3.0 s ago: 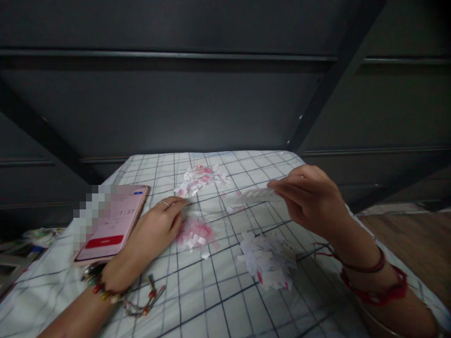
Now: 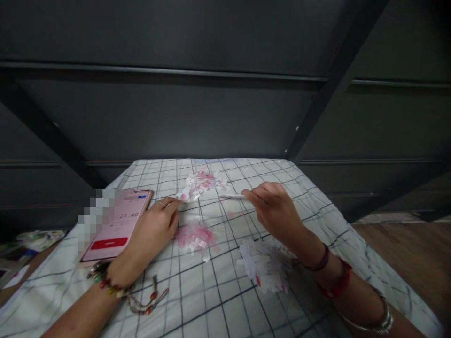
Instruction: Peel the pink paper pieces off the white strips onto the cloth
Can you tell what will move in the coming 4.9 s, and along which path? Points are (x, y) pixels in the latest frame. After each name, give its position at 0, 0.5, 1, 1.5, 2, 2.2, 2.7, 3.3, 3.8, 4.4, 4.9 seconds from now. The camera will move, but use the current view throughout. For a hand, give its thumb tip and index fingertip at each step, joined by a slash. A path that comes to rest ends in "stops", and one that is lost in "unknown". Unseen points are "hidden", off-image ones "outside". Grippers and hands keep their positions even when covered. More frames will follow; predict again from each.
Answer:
white slotted plastic scraper: (240, 197) (265, 193) (258, 194) (216, 211) (211, 214) (205, 222) (209, 221) (244, 223) (244, 230) (238, 227) (254, 217)
left hand: (175, 211)/(183, 204) (171, 211)/(179, 203) (168, 210)/(177, 203) (164, 211)/(172, 203) (156, 212)/(162, 206) (157, 213)/(163, 207) (158, 215)/(164, 209) (158, 215)/(165, 211) (161, 215)/(167, 212) stops
right hand: (259, 196)/(245, 198) (279, 188)/(268, 187) (266, 194)/(266, 197) (226, 212)/(227, 216) (220, 210)/(222, 212) (213, 216)/(216, 219) (218, 217)/(221, 220) (255, 214)/(254, 218) (257, 226)/(258, 227) (249, 220)/(248, 220) (269, 209)/(261, 210)

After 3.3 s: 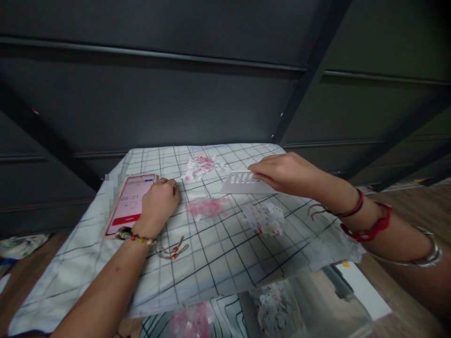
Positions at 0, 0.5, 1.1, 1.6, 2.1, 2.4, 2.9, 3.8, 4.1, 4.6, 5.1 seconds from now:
white slotted plastic scraper: (249, 182) (250, 187) (245, 186) (255, 179) (274, 196) (271, 194) (290, 208) (305, 212) (301, 219) (322, 237) (322, 238)
pile of white paper pieces: (264, 219) (264, 219) (264, 219) (264, 219) (264, 219) (264, 219) (279, 229) (283, 242) (285, 244) (303, 259) (307, 260)
left hand: (173, 188)/(176, 187) (175, 189)/(178, 189) (175, 189)/(178, 188) (176, 188)/(179, 187) (187, 188)/(192, 185) (206, 194)/(214, 192) (236, 236)/(242, 215) (238, 244)/(243, 218) stops
right hand: (258, 172)/(257, 178) (261, 180)/(260, 184) (254, 178)/(252, 180) (267, 170)/(260, 174) (293, 186)/(277, 193) (295, 185)/(277, 193) (314, 199)/(292, 209) (331, 210)/(305, 214) (326, 209)/(302, 218) (354, 226)/(325, 235) (356, 226)/(327, 236)

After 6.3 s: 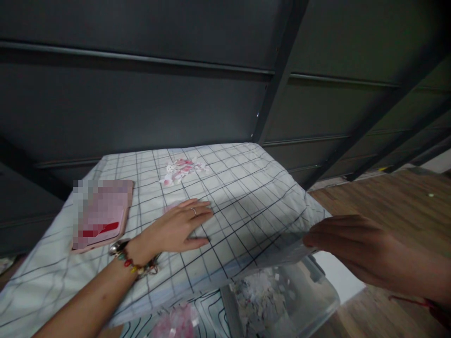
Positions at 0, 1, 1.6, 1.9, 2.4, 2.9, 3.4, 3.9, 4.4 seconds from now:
white slotted plastic scraper: hidden (190, 187) (173, 192) (183, 205) (210, 186) (188, 206) (196, 202) (182, 202) (183, 207)
pile of pink paper pieces: (173, 206) (173, 206) (173, 206) (171, 220) (185, 229) (179, 229) (179, 235) (173, 238) (173, 238)
left hand: (207, 238)/(213, 215) (143, 197)/(153, 193) (139, 198)/(150, 195) (139, 198)/(149, 193) (140, 200)/(150, 195) stops

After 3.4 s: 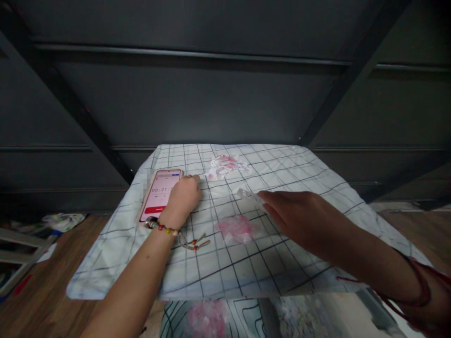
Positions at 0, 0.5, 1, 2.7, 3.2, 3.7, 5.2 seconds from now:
white slotted plastic scraper: (254, 199) (245, 197) (242, 201) hidden (249, 282) (249, 318) (248, 163)
pile of pink paper pieces: (236, 229) (233, 231) (233, 231) hidden (217, 331) (217, 331) hidden
right hand: (275, 204)/(257, 199) (259, 195)/(256, 203) (261, 199)/(247, 204) unknown

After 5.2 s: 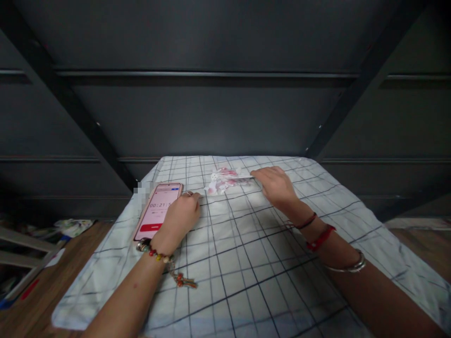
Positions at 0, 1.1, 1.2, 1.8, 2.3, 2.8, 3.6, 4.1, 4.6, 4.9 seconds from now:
white slotted plastic scraper: (248, 181) (223, 170) (222, 170) (236, 170) (239, 175) (236, 169) (234, 171) (243, 154) (242, 166) (238, 154)
pile of pink-and-white paper strips: (226, 178) (225, 186) (224, 186) (236, 188) (243, 189) stops
right hand: (265, 177)/(250, 175) (228, 166)/(222, 168) (227, 165)/(221, 168) (243, 160)/(233, 165) (245, 160)/(236, 167) (243, 165)/(235, 166) (244, 166)/(235, 168) (252, 150)/(241, 151) (249, 155)/(241, 157) (248, 147)/(238, 149)

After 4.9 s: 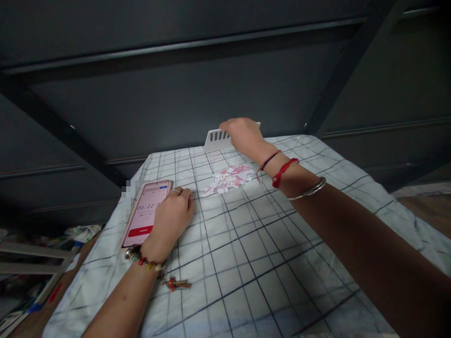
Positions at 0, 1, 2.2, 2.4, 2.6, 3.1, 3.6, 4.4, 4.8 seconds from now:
white slotted plastic scraper: (224, 140) (233, 158) (267, 178) (268, 179) (266, 182) (262, 193) (269, 188) (274, 186) (259, 193)
pile of pink-and-white paper strips: (231, 178) (231, 179) (240, 180) stops
right hand: (234, 131)/(224, 134) (237, 147)/(230, 153) (296, 174)/(273, 176) (294, 175)/(273, 179) (288, 179)/(270, 182) (282, 186)/(268, 192) (290, 182)/(273, 186) (296, 180)/(276, 184) (279, 189)/(264, 192)

